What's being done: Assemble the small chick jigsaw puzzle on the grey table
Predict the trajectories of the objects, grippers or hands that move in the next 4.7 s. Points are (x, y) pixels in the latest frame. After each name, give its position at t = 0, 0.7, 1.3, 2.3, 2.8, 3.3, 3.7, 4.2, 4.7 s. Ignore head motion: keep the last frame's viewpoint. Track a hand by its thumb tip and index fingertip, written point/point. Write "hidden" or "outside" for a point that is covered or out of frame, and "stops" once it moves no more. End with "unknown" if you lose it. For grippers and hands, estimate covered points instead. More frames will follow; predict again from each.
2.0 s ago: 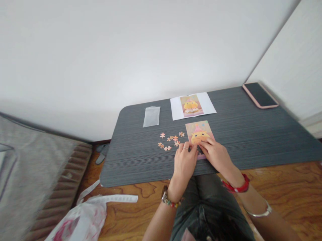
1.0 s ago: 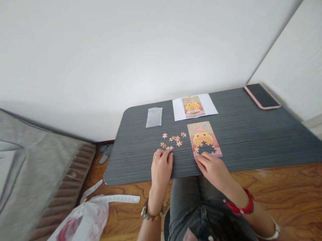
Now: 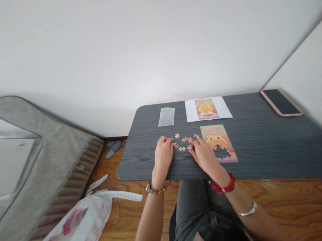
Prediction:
pink and peach jigsaw piece: (190, 147) (190, 149) (191, 150) (191, 149) (190, 150) (206, 157) (215, 155) (212, 154) (193, 148)
left hand: (171, 144)/(174, 141) (179, 150)/(182, 150) (182, 151)/(185, 149) (180, 145)/(182, 142) (185, 152)/(187, 148) (204, 158)/(205, 156) (212, 156)/(215, 155) (209, 155)/(210, 153) (175, 152)/(176, 148)
right hand: (192, 149)/(192, 149) (190, 150)/(190, 148) (193, 150)/(192, 152) (194, 143)/(193, 142) (193, 151)/(193, 151) (210, 158)/(208, 156) (220, 158)/(216, 155) (217, 157)/(214, 155) (195, 150)/(194, 150)

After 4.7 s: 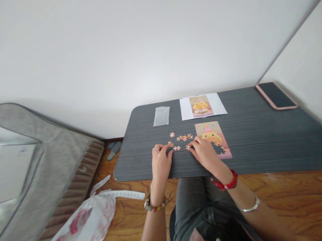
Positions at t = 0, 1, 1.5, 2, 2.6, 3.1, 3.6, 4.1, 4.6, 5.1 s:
orange-yellow jigsaw piece: (184, 138) (181, 138) (181, 139) (209, 145) (213, 142) stops
left hand: (170, 151)/(171, 147) (175, 144)/(177, 139) (179, 141)/(180, 140) (207, 149)/(206, 147) (211, 145)/(209, 144) (210, 144)/(209, 144) (209, 149)/(210, 148) (207, 151)/(212, 148) (201, 152)/(201, 141) (200, 148)/(200, 140)
right hand: (190, 148)/(189, 148) (186, 139)/(186, 139) (183, 139)/(184, 140) (211, 149)/(211, 147) (214, 145)/(214, 144) (215, 144)/(213, 144) (217, 147)/(214, 147) (219, 149)/(213, 148) (227, 145)/(221, 137) (225, 142)/(220, 135)

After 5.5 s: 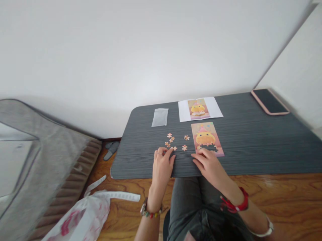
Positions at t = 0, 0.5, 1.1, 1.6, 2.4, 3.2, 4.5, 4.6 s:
elongated pink jigsaw piece: (174, 149) (173, 149) (175, 153) (176, 156) (179, 153) (178, 156) hidden hidden
left hand: (172, 156)/(173, 150) (169, 153)/(171, 147) (174, 155)/(174, 155) (175, 156)/(175, 155) (174, 157)/(176, 154) (174, 158)/(176, 155) (177, 151)/(180, 146) (178, 151)/(181, 146)
right hand: (196, 159)/(192, 156) (185, 149)/(185, 150) (179, 153)/(178, 154) (180, 156)/(180, 157) (180, 156)/(182, 157) (183, 154)/(182, 157) (184, 148)/(185, 148) (185, 149)/(185, 148)

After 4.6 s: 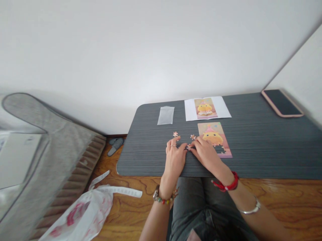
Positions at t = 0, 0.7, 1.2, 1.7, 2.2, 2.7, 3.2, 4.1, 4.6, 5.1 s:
pale pink jigsaw piece: (175, 134) (175, 134) (175, 135) (176, 134) (195, 147) (209, 147) (209, 147) (209, 148) (207, 148) hidden
left hand: (184, 150)/(187, 145) (172, 136)/(173, 135) (174, 137)/(174, 138) (174, 135)/(174, 136) (192, 150)/(193, 148) (206, 149)/(207, 149) (206, 147)/(206, 147) (204, 152)/(207, 148) (185, 156)/(188, 151) (176, 151)/(178, 150)
right hand: (191, 148)/(191, 147) (197, 142)/(197, 141) (191, 142)/(191, 142) (190, 143)/(189, 144) (198, 149)/(194, 147) (213, 150)/(211, 149) (212, 147)/(210, 146) (213, 150)/(209, 149) (216, 154)/(208, 149) (188, 148)/(186, 148)

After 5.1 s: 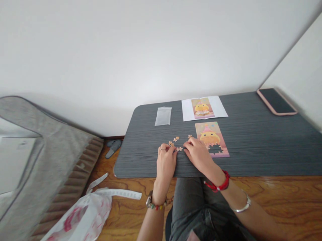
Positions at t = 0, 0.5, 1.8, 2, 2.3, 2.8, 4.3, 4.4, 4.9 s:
elongated pink jigsaw piece: (180, 149) (179, 150) (213, 147) (212, 146) (212, 146) (212, 146) hidden hidden hidden
left hand: (174, 152)/(176, 150) (173, 151)/(176, 152) (205, 147)/(206, 148) (204, 146)/(206, 148) (205, 146)/(206, 148) (206, 146)/(207, 147) (172, 151)/(174, 147) (174, 151)/(176, 146) (187, 149)/(189, 146)
right hand: (186, 148)/(184, 148) (183, 148)/(183, 150) (217, 146)/(216, 147) (216, 146)/(216, 147) (216, 145)/(216, 147) (216, 145)/(216, 147) (188, 146)/(189, 146) (188, 145)/(189, 145) (193, 147)/(194, 147)

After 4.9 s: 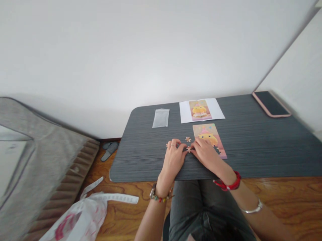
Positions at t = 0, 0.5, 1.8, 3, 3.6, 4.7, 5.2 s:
pink and peach jigsaw piece: (189, 149) (214, 148) (215, 148) hidden hidden hidden hidden
orange and pink jigsaw piece: (188, 139) (188, 139) (188, 139) (188, 139) (186, 143) (186, 151) (206, 151)
left hand: (185, 151)/(187, 148) (211, 152)/(212, 150) (212, 151)/(212, 151) (170, 149)/(173, 144) (181, 151)/(183, 148) (185, 153)/(185, 151) (205, 154)/(205, 151)
right hand: (191, 149)/(192, 149) (217, 151)/(216, 150) (217, 149)/(216, 149) (195, 144)/(193, 144) (189, 143)/(188, 143) (191, 151)/(189, 151) (211, 153)/(207, 151)

